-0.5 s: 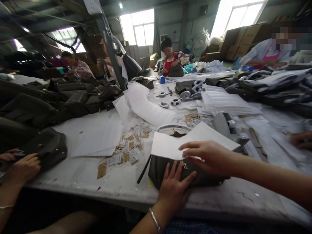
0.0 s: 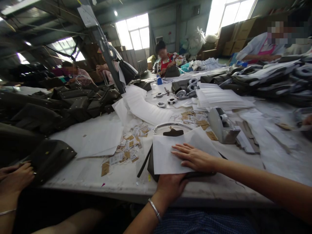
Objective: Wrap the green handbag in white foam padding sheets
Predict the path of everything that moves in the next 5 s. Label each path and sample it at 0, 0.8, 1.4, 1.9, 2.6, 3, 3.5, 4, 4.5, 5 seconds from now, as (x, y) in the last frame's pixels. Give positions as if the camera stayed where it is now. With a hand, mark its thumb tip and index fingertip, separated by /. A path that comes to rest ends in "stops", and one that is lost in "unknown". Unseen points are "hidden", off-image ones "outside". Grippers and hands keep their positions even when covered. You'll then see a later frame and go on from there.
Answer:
large white foam sheet: (181, 153) (182, 155) (183, 155) (182, 154) (182, 155) (183, 158) (181, 152) (180, 153) (179, 156) (180, 163)
left hand: (188, 182)/(189, 171) (179, 162)/(178, 149) (178, 164)/(178, 154) (178, 165)/(178, 155) (177, 173)/(178, 158) (176, 170)/(177, 156) (166, 149)/(169, 148) (174, 143)/(168, 141) (173, 145)/(167, 146) (173, 145)/(170, 146)
right hand: (181, 165)/(171, 153) (182, 165)/(174, 152) (189, 160)/(182, 159) (190, 162)/(182, 164) (190, 172)/(179, 157) (192, 170)/(180, 153) (193, 149)/(184, 146) (185, 140)/(183, 141) (185, 139)/(184, 141) (181, 142)/(185, 146)

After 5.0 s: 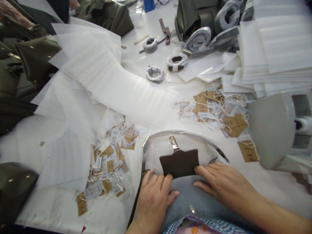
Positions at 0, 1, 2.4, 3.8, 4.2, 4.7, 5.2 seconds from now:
dark green handbag: (188, 195) (194, 207) (191, 211) (190, 203) stops
large white foam sheet: (188, 198) (207, 230) outside stops
folded white foam pad: (199, 66) (199, 66) hidden (205, 70) (185, 65) (197, 190) (197, 220)
left hand: (180, 191)/(173, 178) outside/(194, 200) outside outside unknown
right hand: (196, 181)/(200, 178) (188, 168)/(184, 154) (204, 226)/(190, 223) (196, 91)/(190, 76) (190, 67)/(184, 67) outside/(218, 223) outside/(193, 229)

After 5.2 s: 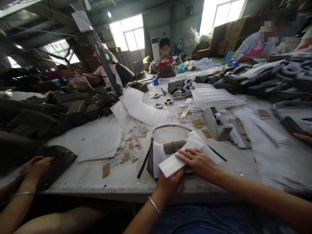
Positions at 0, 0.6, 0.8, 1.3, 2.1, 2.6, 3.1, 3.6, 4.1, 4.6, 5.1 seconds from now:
white foam roll: hidden hidden hidden hidden outside (259, 228) (277, 199) (199, 184) (206, 169) (195, 172) hidden
left hand: (182, 180)/(187, 166) (181, 179)/(187, 168) (181, 177)/(187, 170) (190, 175)/(190, 159) unknown
right hand: (186, 160)/(177, 156) (185, 164)/(175, 154) (184, 166)/(177, 156) (211, 195)/(202, 188) outside/(311, 232) (255, 229)/(241, 216) (283, 192)/(261, 178) (196, 186)/(190, 179) (191, 179)/(184, 173) (216, 173)/(207, 170) (205, 167)/(196, 158)

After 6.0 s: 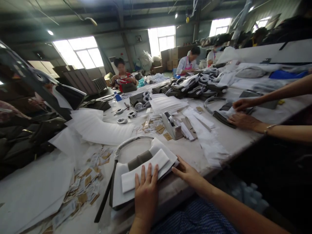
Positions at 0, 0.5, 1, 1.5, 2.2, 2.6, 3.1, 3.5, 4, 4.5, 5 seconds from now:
dark green handbag: (143, 175) (142, 173) (141, 171) (142, 172) (142, 172) (135, 175) (133, 173) (135, 173) (135, 178) (130, 175) (130, 175)
large white foam sheet: (144, 175) (143, 174) (141, 172) (143, 173) (143, 173) (135, 173) (135, 171) (139, 171) (147, 173) (140, 170) (140, 170)
folded white foam pad: (146, 171) (143, 174) (141, 171) (142, 172) (142, 172) (135, 170) (134, 168) (138, 168) (147, 170) (140, 168) (140, 168)
long thin foam strip: (207, 144) (207, 144) (207, 144) (210, 145) (206, 144) (178, 168) (173, 192) (166, 174) (159, 155) (155, 147) (145, 137)
left hand: (152, 179)/(157, 166) (148, 183)/(155, 170) (149, 181)/(150, 169) (147, 182)/(153, 169) (148, 181)/(152, 168) (145, 179)/(142, 165) (144, 178)/(140, 165) (145, 179)/(144, 165) (154, 182)/(156, 169) (156, 186)/(158, 174) (152, 183)/(154, 172)

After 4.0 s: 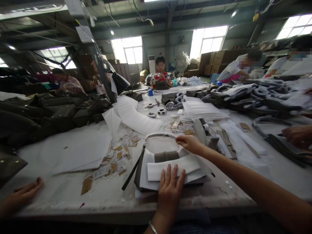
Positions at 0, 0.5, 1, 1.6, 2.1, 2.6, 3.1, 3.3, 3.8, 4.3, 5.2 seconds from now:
dark green handbag: (171, 171) (168, 165) stops
large white foam sheet: (173, 172) (166, 166) stops
folded white foam pad: (174, 168) (167, 163) stops
long thin foam strip: (191, 159) (185, 150) (180, 136) (185, 158) (184, 156) (186, 155) (186, 154) (185, 155) (184, 155) (187, 156) (182, 150)
left hand: (181, 183)/(186, 172) (183, 188)/(188, 178) (177, 183)/(183, 174) (172, 175)/(178, 165) (170, 174)/(178, 162) (170, 175)/(178, 163) (171, 175)/(178, 163) (172, 175)/(178, 163) (170, 177)/(178, 161) (187, 176)/(181, 162) (187, 175)/(184, 165)
right hand: (179, 144)/(178, 142) (175, 144)/(177, 143) (176, 136)/(177, 132) (197, 172)/(186, 171) (198, 192)/(189, 174) (191, 171)/(185, 164) (196, 169)/(188, 162) (192, 168)/(186, 160) (190, 171)/(185, 163) (190, 175)/(185, 165) (183, 159)/(177, 156)

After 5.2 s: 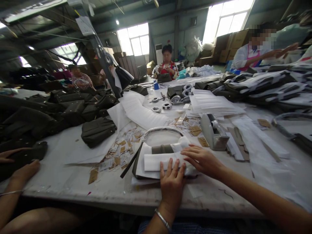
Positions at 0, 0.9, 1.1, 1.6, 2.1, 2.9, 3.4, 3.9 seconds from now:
long thin foam strip: (182, 151) (183, 148) (196, 175) (195, 182) (196, 200) (197, 200) (192, 176) (185, 158)
right hand: (184, 159)/(178, 155) (184, 155)/(179, 153) (205, 182)/(196, 174) (199, 189)/(193, 187) (208, 207)/(198, 206) (205, 203)/(194, 202) (198, 178)/(193, 179) (186, 163)/(186, 163)

